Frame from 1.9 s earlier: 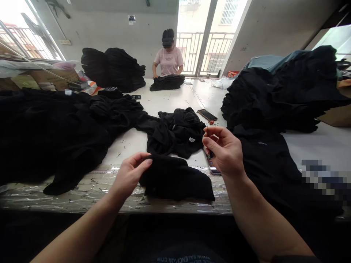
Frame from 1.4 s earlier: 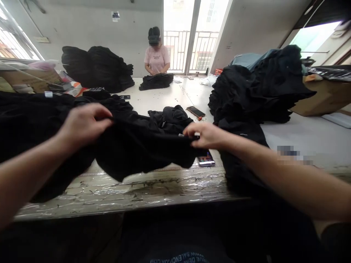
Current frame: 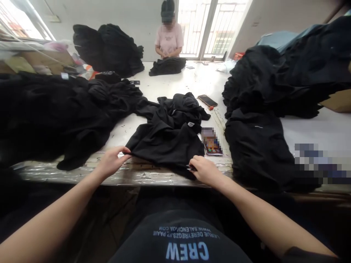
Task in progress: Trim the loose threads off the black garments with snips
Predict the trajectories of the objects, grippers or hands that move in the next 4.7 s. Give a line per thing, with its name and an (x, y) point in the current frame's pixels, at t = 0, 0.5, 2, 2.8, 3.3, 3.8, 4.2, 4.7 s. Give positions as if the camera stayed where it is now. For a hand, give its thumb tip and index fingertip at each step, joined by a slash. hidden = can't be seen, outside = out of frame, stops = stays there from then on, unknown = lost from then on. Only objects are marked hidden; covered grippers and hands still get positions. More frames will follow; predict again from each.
black garment: (165, 150) (174, 163) (170, 152) (164, 150) (161, 158) (249, 143) (269, 150) (265, 152)
thread snips: (191, 168) hidden hidden hidden hidden outside hidden hidden
left hand: (131, 154)/(130, 154) (125, 129)/(124, 130) (157, 121)/(154, 129) (129, 147)/(129, 147) unknown
right hand: (192, 167)/(191, 168) (217, 134)/(219, 132) (194, 129)/(194, 128) (180, 154)/(179, 155) (200, 186)/(195, 182) outside (315, 153)/(316, 152) (249, 126)/(244, 119)

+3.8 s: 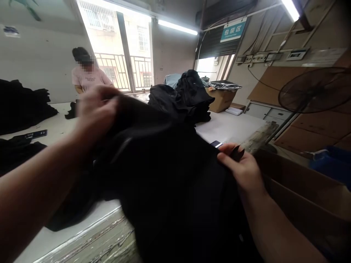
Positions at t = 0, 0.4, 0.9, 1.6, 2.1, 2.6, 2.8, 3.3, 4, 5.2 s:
black garment: (170, 175) (193, 166) stops
black garment: (98, 163) (98, 163) (98, 163) (98, 163) (98, 167) (90, 168) (93, 183) (90, 197) (86, 201) (84, 233)
thread snips: (237, 153) hidden hidden hidden hidden (140, 200) outside outside (128, 217) (103, 192)
right hand: (216, 154)/(218, 152) (215, 154)/(216, 153) (175, 147)/(170, 142) (152, 203)/(158, 180) (149, 177)/(153, 164) (134, 208)/(132, 196) outside (90, 259)/outside (115, 207)/(120, 204) (92, 202)/(97, 197)

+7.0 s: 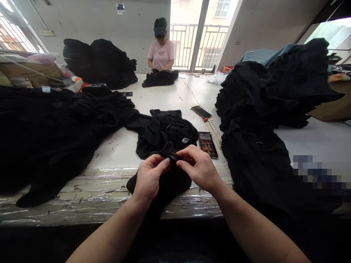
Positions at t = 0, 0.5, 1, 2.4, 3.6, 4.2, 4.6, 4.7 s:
black garment: (166, 161) (166, 160) (167, 162) (166, 157) (156, 162) (154, 155) stops
thread snips: (177, 157) (170, 158) (183, 152) (170, 157) (162, 169) hidden hidden hidden
left hand: (171, 160)/(169, 158) (173, 162)/(171, 160) (165, 153)/(162, 153) (168, 160)/(166, 154) (140, 165)/(140, 170) (145, 168)/(146, 169) stops
right hand: (179, 161)/(176, 158) (176, 161)/(173, 159) (179, 154)/(177, 153) (172, 159)/(170, 157) (160, 172)/(158, 167) (155, 171)/(152, 170) (156, 171)/(154, 172) (155, 172)/(154, 173)

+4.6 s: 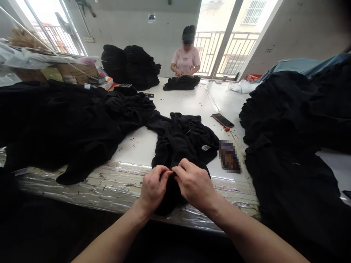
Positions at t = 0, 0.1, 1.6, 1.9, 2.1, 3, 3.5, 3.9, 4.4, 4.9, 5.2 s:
black garment: (180, 159) (180, 159) (179, 159) (181, 156) (181, 158) (174, 162) (173, 166) (173, 166) (172, 164) (169, 166) (169, 166)
thread snips: hidden hidden hidden hidden hidden (201, 169) (204, 176) (196, 176) (192, 186) (188, 190) (187, 191)
left hand: (169, 172)/(170, 173) (169, 172)/(171, 174) (144, 162)/(138, 161) (167, 180)/(161, 171) (170, 190)/(168, 181) (180, 182)/(179, 185) (180, 180)/(180, 182) (181, 178)/(178, 179) (188, 187)/(184, 184) (189, 192)/(186, 190) (184, 187)/(182, 190)
right hand: (179, 175)/(176, 175) (178, 175)/(176, 176) (220, 163)/(218, 161) (183, 181)/(182, 175) (175, 190)/(175, 185) (191, 169)/(190, 172) (192, 177)/(192, 180) (191, 178)/(191, 172) (195, 192)/(193, 188) (193, 193)/(191, 192) (194, 192)/(192, 192)

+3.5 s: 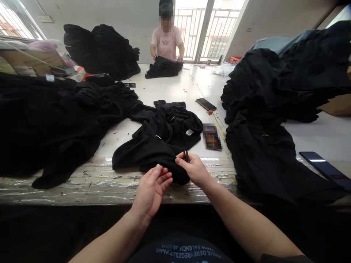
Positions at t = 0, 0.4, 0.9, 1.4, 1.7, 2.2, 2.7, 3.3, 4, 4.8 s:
thread snips: (186, 156) (179, 158) (174, 167) (172, 171) (171, 172) (167, 169) (166, 168) (163, 168) (163, 169) hidden
left hand: (162, 163)/(163, 166) (163, 161)/(161, 163) (169, 168)/(167, 167) (171, 172)/(169, 171) (167, 169)/(166, 172) (166, 170)/(168, 173) (167, 168)/(167, 171) (169, 169)/(170, 172) (171, 171)/(172, 174) (154, 186)/(155, 188)
right hand: (175, 159)/(176, 162) (174, 160)/(174, 155) (177, 172)/(175, 169) (176, 173)/(174, 172) (177, 172)/(175, 172) (171, 173)/(169, 171) (172, 168)/(169, 169) (170, 167)/(167, 169) (169, 169)/(167, 169) (166, 163)/(166, 152)

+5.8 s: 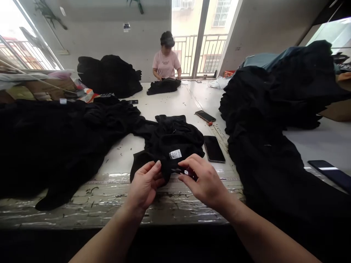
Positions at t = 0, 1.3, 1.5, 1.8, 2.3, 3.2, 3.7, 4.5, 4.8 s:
black garment: (167, 155) (164, 163) (166, 164) (167, 165) (168, 165) (173, 169) (171, 134) (167, 157) (167, 158)
thread snips: (180, 171) (188, 180) (189, 182) (193, 178) (185, 180) hidden hidden (179, 187) hidden
left hand: (162, 163)/(160, 164) (177, 188)/(175, 178) (177, 181)/(175, 185) (175, 173)/(174, 183) (180, 170)/(178, 178) (144, 176)/(144, 186) (148, 139)/(143, 145) (172, 183)/(174, 187) (166, 182)/(173, 188)
right hand: (181, 175)/(179, 169) (175, 188)/(172, 186) (178, 190)/(177, 190) (182, 187)/(179, 184) (190, 181)/(184, 176) (184, 147)/(182, 141) (206, 120)/(204, 114) (182, 190)/(177, 187) (179, 193)/(177, 194)

